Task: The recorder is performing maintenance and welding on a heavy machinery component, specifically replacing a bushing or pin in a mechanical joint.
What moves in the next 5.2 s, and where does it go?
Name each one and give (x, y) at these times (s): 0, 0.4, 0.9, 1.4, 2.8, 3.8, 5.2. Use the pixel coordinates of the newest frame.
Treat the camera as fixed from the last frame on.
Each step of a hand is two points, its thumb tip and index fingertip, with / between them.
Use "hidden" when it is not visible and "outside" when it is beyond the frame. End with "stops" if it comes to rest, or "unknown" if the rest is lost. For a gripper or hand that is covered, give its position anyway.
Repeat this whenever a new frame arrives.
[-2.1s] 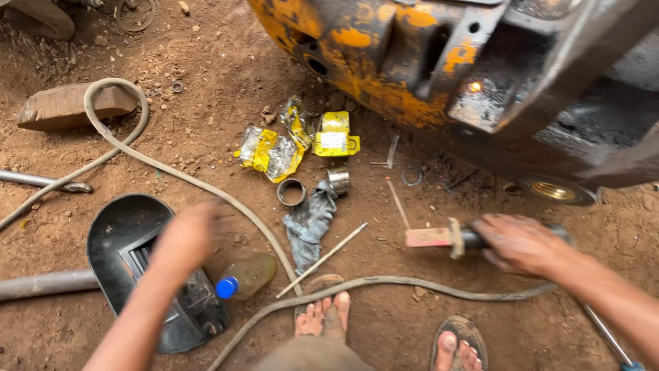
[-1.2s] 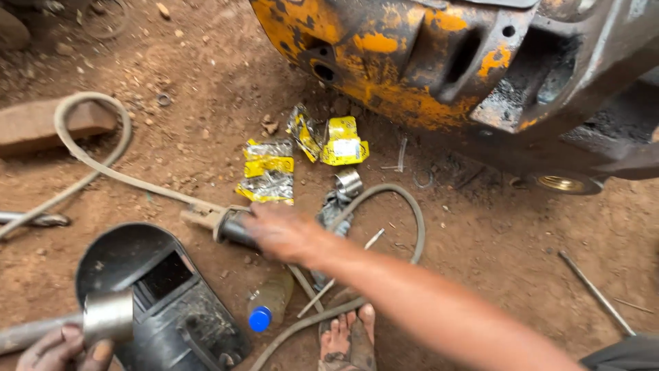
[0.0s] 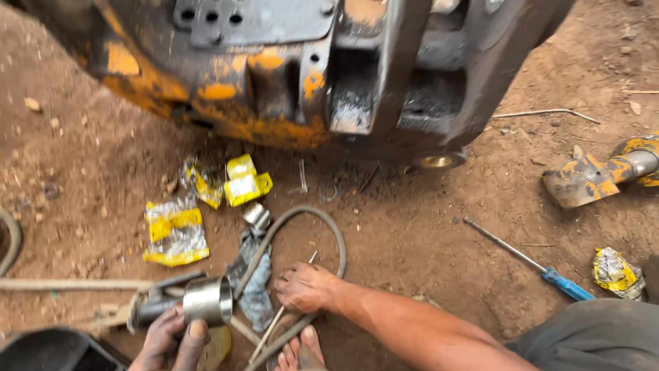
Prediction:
shiny steel bushing: (208, 301) (194, 283) (201, 263) (165, 305) (283, 272) (252, 263) (326, 244)
thin wooden stick: (283, 307) (400, 186) (570, 142) (531, 112) hidden hidden (503, 294)
left hand: (193, 327)/(187, 319) (188, 308)/(187, 295) (187, 289)/(190, 277) (140, 330)/(143, 313) (277, 301)/(263, 281) (253, 295)/(241, 280) (314, 278)/(308, 261)
right hand: (288, 295)/(293, 289) (407, 223)/(402, 220) (508, 139)/(501, 131) (478, 103)/(474, 97) unknown

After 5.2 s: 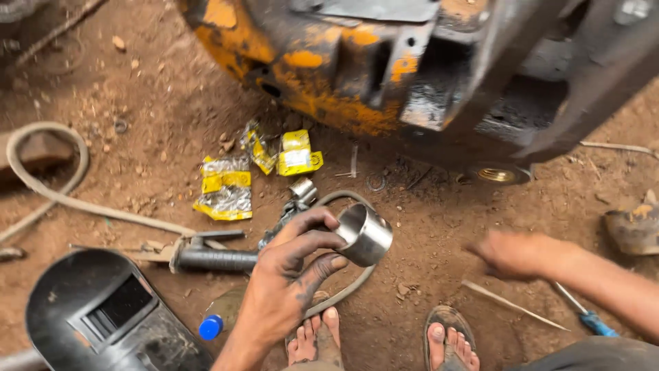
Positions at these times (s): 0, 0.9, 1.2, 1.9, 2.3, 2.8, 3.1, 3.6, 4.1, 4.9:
shiny steel bushing: (364, 234) (437, 242) (442, 239) (423, 232) (441, 215) (383, 175) (387, 149) (402, 136) (420, 122) (430, 90)
grey-blue rag: (283, 222) (283, 222) (281, 247) (334, 213) (351, 192) (322, 194) (348, 208) (378, 172) (348, 4) (351, 21)
left hand: (343, 265)/(340, 246) (295, 277)/(277, 245) (269, 270)/(271, 258) (386, 222)/(390, 216) (426, 229)/(388, 185) (324, 178)/(324, 187) (353, 178)/(345, 152) (381, 146)/(383, 133) outside outside
right hand: (475, 259)/(474, 246) (455, 237)/(430, 229) (460, 234)/(435, 230) (426, 268)/(411, 241) (436, 257)/(422, 203) (397, 192)/(380, 154) (398, 159)/(399, 141) (398, 153)/(396, 152) (416, 137)/(412, 137) (423, 101)/(422, 103)

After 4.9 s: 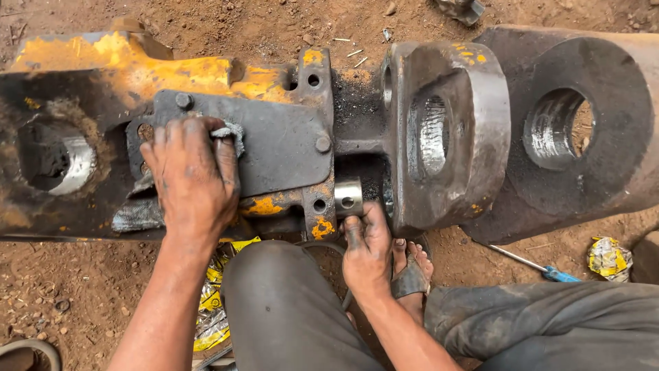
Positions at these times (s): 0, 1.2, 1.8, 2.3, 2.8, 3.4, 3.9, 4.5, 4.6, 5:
shiny steel bushing: (348, 197) (358, 200) (365, 198) (362, 194) (368, 191) (345, 187) (350, 185) (355, 182) (357, 187) (357, 204)
grey-blue rag: (231, 134) (234, 141) (238, 142) (236, 140) (240, 135) (232, 138) (232, 140) (232, 143) (229, 149) (223, 149)
left hand: (227, 140)/(215, 128) (230, 143)/(214, 133) (237, 153)/(219, 139) (234, 154)/(217, 138) (238, 147)/(217, 133) (234, 145)/(211, 135) (237, 146)/(212, 132) (241, 149)/(211, 135) (241, 155)/(210, 141) (235, 157)/(203, 147)
right hand: (346, 213)/(345, 214) (350, 218)/(344, 219) (353, 215)/(345, 214) (350, 213)/(342, 209) (355, 217)/(344, 207) (296, 245)/(336, 173) (300, 225)/(325, 178) (302, 228)/(334, 176) (304, 232)/(338, 176) (317, 271)/(369, 193)

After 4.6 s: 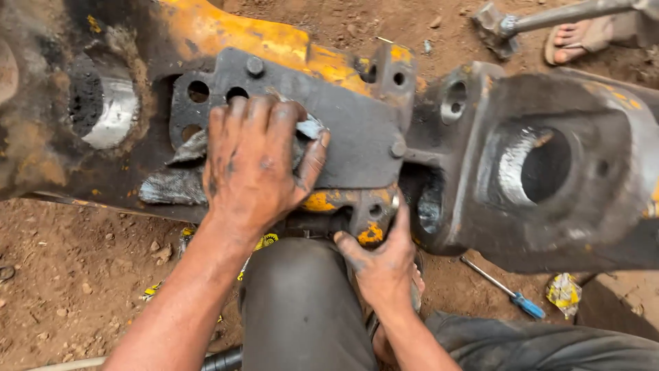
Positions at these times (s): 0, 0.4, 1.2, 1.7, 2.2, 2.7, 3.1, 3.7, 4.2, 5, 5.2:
shiny steel bushing: (395, 203) (386, 223) stops
grey-blue rag: (309, 128) (302, 104) hidden hidden (210, 308) stops
small rusty metal disc: hidden outside outside outside outside (400, 17) (390, 21) outside (563, 121) (396, 225) (394, 224)
left hand: (325, 139)/(299, 113) (325, 140)/(298, 119) outside/(291, 368) (409, 189)/(373, 123) (431, 168)/(375, 94) (424, 163)/(364, 105) (417, 163)/(363, 108) (411, 154)/(359, 81) (395, 146)/(352, 68) (384, 277)/(373, 241) (378, 275)/(367, 241)
right hand: (340, 234)/(387, 188) (348, 277)/(418, 214) outside outside/(656, 13) (440, 8)/outside (415, 20)/outside (400, 10)/(391, 10) outside (613, 241)/(596, 197) (397, 266)/(406, 245) (393, 269)/(410, 235)

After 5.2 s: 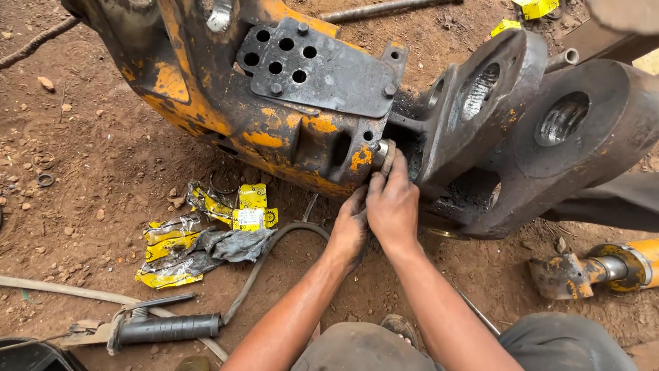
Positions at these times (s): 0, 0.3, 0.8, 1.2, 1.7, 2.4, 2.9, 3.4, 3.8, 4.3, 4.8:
small rusty metal disc: (387, 158) (323, 241) (313, 257) (305, 270) stops
large rusty metal disc: (623, 14) (623, 14) (623, 14) (428, 195) (408, 152) (393, 145) (389, 159) (383, 171) (380, 172) (391, 157) (390, 150)
left hand: (374, 204)/(368, 186) (313, 244)/(324, 242) (299, 254)/(301, 252) (406, 172)/(374, 192) (405, 143)/(388, 135) (401, 123)/(388, 89) (371, 182)/(406, 111) (374, 172)/(404, 107) (376, 177)/(406, 111) (414, 126)/(403, 109) (405, 110)/(403, 96)
right hand: (380, 172)/(395, 146) (359, 244)/(356, 219) (570, 184)/(577, 174) (435, 197)/(442, 194) (372, 195)/(394, 160) (362, 193)/(386, 147) (364, 204)/(386, 148) (365, 193)/(375, 163) (371, 187)/(371, 168) (375, 181)/(375, 166) (372, 177)/(376, 179)

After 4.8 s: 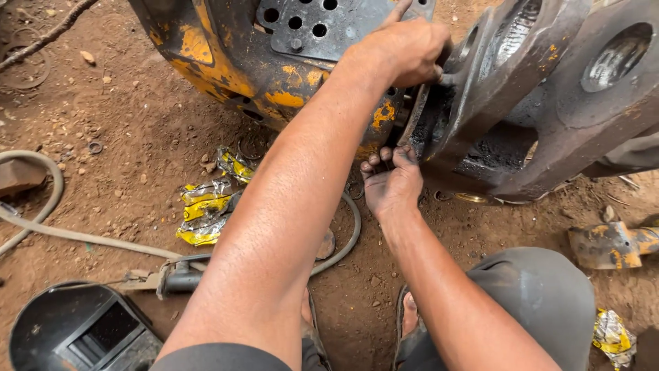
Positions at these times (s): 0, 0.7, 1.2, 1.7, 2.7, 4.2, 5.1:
left hand: (433, 72)/(431, 56) (437, 78)/(431, 56) (435, 80)/(434, 58) (435, 83)/(428, 54) (439, 83)/(434, 49) (432, 75)/(422, 49) (427, 78)/(421, 48)

